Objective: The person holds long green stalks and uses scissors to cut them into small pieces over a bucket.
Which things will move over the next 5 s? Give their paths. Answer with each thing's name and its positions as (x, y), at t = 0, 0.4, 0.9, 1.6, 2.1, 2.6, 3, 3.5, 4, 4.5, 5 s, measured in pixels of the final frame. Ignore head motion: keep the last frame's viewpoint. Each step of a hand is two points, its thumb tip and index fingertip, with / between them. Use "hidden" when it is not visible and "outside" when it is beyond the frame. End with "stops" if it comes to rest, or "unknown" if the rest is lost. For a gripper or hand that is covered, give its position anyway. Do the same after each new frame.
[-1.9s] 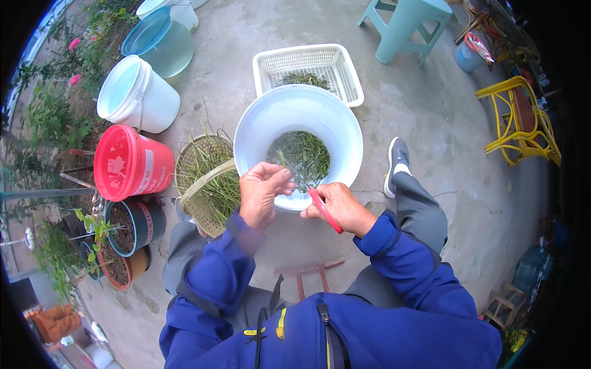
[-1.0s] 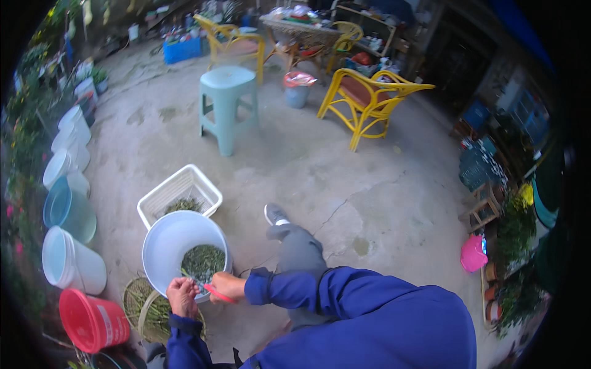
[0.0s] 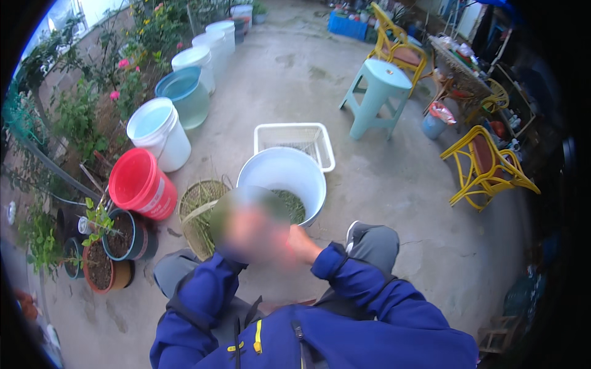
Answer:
red-handled scissors: (275, 224) (285, 214) (287, 219) (295, 192) (301, 187) (301, 190) (300, 191) (298, 197) stops
long green stalk: hidden hidden hidden hidden hidden hidden hidden hidden (219, 236) (245, 224) (274, 189)
left hand: (264, 212)/(263, 213) (269, 199)/(267, 201) (272, 207)/(270, 208) (272, 196)/(266, 189) (209, 241)/(210, 242) (220, 230)/(219, 232) (222, 226)/(222, 228) (223, 243)/(223, 245) (228, 248)/(229, 248) (257, 256)/(257, 253) (277, 232)/(277, 230)
right hand: (271, 244)/(276, 244) (271, 224)/(281, 227) (279, 232)/(288, 235) (288, 201)/(292, 208) (293, 197)/(297, 200) (294, 202)/(298, 207) (293, 202)/(297, 208) (292, 209)/(298, 217) (291, 213)/(297, 216) (287, 217)/(298, 222) (287, 210)/(297, 218)

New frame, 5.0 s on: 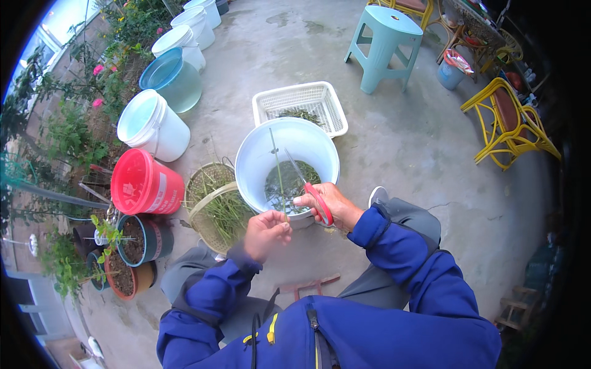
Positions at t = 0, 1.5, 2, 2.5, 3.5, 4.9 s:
red-handled scissors: (307, 185) (304, 193) (309, 191) (301, 199) stops
long green stalk: (279, 173) (292, 204) (283, 198) (281, 198) (293, 211) (290, 206)
left hand: (287, 223)/(288, 221) (292, 248)/(294, 246) (287, 236)/(286, 236) (287, 232)/(284, 232) (298, 242)/(294, 242) (298, 228)/(294, 229)
right hand: (295, 200)/(309, 208) (295, 204)/(310, 213) (300, 201)/(315, 210) (292, 210)/(306, 220) (293, 206)/(306, 216) (291, 209)/(303, 220)

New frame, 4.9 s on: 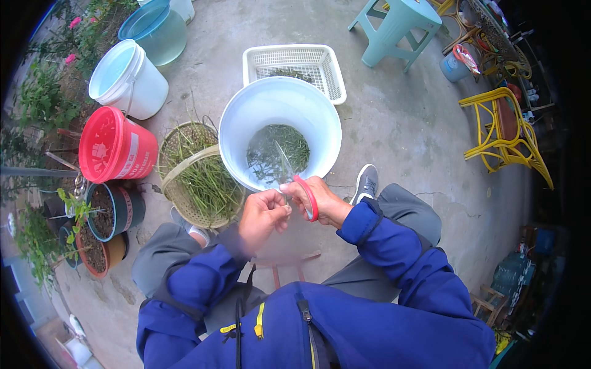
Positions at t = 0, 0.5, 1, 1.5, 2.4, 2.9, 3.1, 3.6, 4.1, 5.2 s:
red-handled scissors: (295, 177) (298, 170) (293, 176) (298, 174) (293, 181) (292, 181) (293, 183) (293, 186) (292, 187) (316, 140)
long green stalk: (283, 182) (269, 160) (279, 163) (275, 167) (273, 165) (276, 165) (278, 168) (267, 157) (274, 164) hidden
left hand: (289, 208)/(286, 209) (275, 186)/(273, 189) (280, 192)/(281, 192) (277, 182)/(277, 185) (273, 173)/(277, 176) (277, 175)/(281, 180) (279, 177)/(283, 182) (267, 163)/(272, 166) (277, 172)/(278, 177) (186, 180)/(190, 184)
right hand: (283, 187)/(295, 199) (285, 179)/(301, 192) (282, 185)/(296, 201) (285, 183)/(297, 196) (281, 195)/(296, 203) (282, 194)/(297, 207) (284, 195)/(298, 209) (281, 198)/(298, 210) (280, 200)/(297, 211) (302, 155)/(315, 166)

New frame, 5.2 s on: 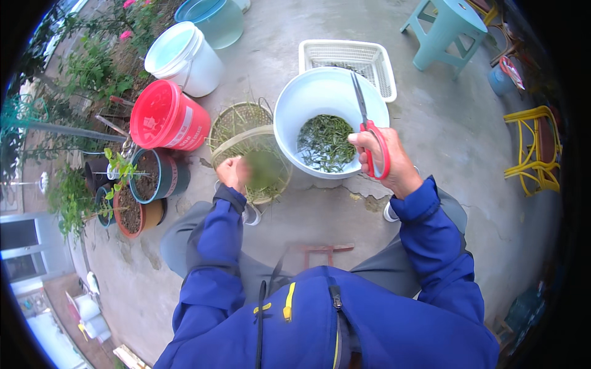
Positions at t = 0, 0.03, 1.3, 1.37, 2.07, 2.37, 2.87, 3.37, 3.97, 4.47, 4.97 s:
red-handled scissors: (367, 125) (368, 124) (360, 139) (356, 135) (380, 138) (393, 144) (400, 155) (400, 154) (384, 148) (375, 147) (367, 146)
thin green stalk: hidden hidden (266, 178) (266, 182) hidden hidden hidden hidden (276, 193) (217, 161) (228, 166)
left hand: (238, 155)/(241, 159) (241, 159)/(243, 163) (262, 172)/(264, 172) (256, 173)/(259, 172) (241, 160)/(230, 150) (296, 196)/(297, 196) (319, 184)/(306, 183) (321, 184)/(316, 186) (284, 189)/(285, 187) (230, 159)/(234, 163) (235, 162)/(238, 171)
right hand: (353, 137)/(363, 149) (353, 137)/(363, 149) (345, 149)/(355, 158) (343, 147)/(353, 160) (365, 152)/(373, 161) (378, 157)/(384, 165) (388, 169)/(392, 178) (385, 171)/(388, 179) (368, 160)/(379, 170) (362, 161)/(368, 169) (354, 164)/(364, 169)

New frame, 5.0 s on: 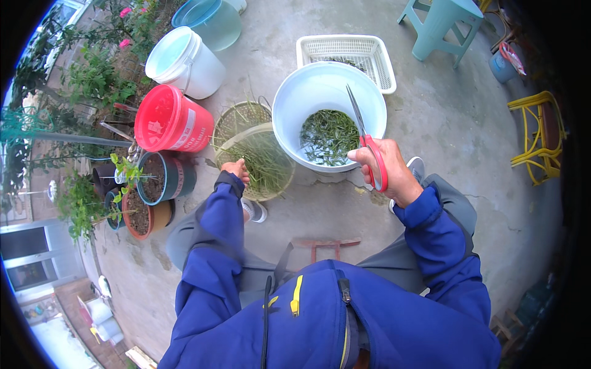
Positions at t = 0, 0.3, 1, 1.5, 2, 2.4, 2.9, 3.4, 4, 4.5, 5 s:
red-handled scissors: (365, 137) (370, 143) (365, 143) (405, 117) (356, 159) (357, 140) (351, 154) (353, 147) (345, 156) (345, 157) (350, 154)
long thin green stalk: hidden hidden (267, 143) (255, 141) (286, 119) (290, 135) (284, 129) (287, 139) (288, 134) (286, 138) (290, 141)
left hand: (242, 159)/(245, 167) (260, 141)/(265, 147) (273, 153)/(277, 149) (238, 153)/(241, 147) (240, 151)/(241, 152) (247, 156)/(248, 155) (243, 151)/(242, 152) (254, 155)/(255, 154) (255, 152)/(257, 151) (259, 154)/(260, 153) (263, 155)/(265, 154)
right hand: (353, 155)/(363, 160) (358, 160)/(364, 166) (352, 157)/(360, 165) (389, 126)/(393, 134) (342, 171)/(351, 178) (344, 145)/(356, 159) (339, 159)/(350, 172) (341, 154)/(354, 167) (332, 166)/(340, 175) (333, 168)/(340, 177) (336, 164)/(349, 174)

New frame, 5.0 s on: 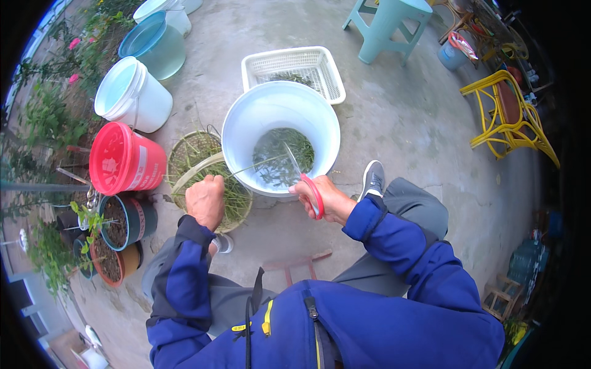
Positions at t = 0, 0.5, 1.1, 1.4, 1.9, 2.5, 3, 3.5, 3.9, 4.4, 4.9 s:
red-handled scissors: (303, 176) (296, 182) (301, 182) (295, 188) (298, 183) (300, 178) (298, 185) (299, 181) (303, 177) (300, 184) (296, 185)
long thin green stalk: (239, 172) (242, 174) (244, 172) (246, 164) (261, 168) (265, 169) (255, 157) (267, 168) (262, 169) (255, 162) (263, 168)
left hand: (215, 190)/(216, 189) (223, 188)/(224, 187) (227, 187)/(226, 185) (225, 181)/(225, 179) (246, 185)/(248, 179) (245, 183)/(249, 177) (241, 171)/(239, 170) (252, 179)/(255, 174) (249, 174)/(249, 171) (242, 169)/(242, 168) (252, 175)/(253, 172)
right hand: (290, 189)/(305, 197) (285, 196)/(296, 204) (290, 195)/(301, 201) (286, 204)/(299, 211) (288, 197)/(298, 204) (290, 191)/(299, 199) (288, 199)/(299, 206) (289, 196)/(296, 202) (293, 191)/(306, 197) (290, 198)/(302, 204) (288, 201)/(299, 207)

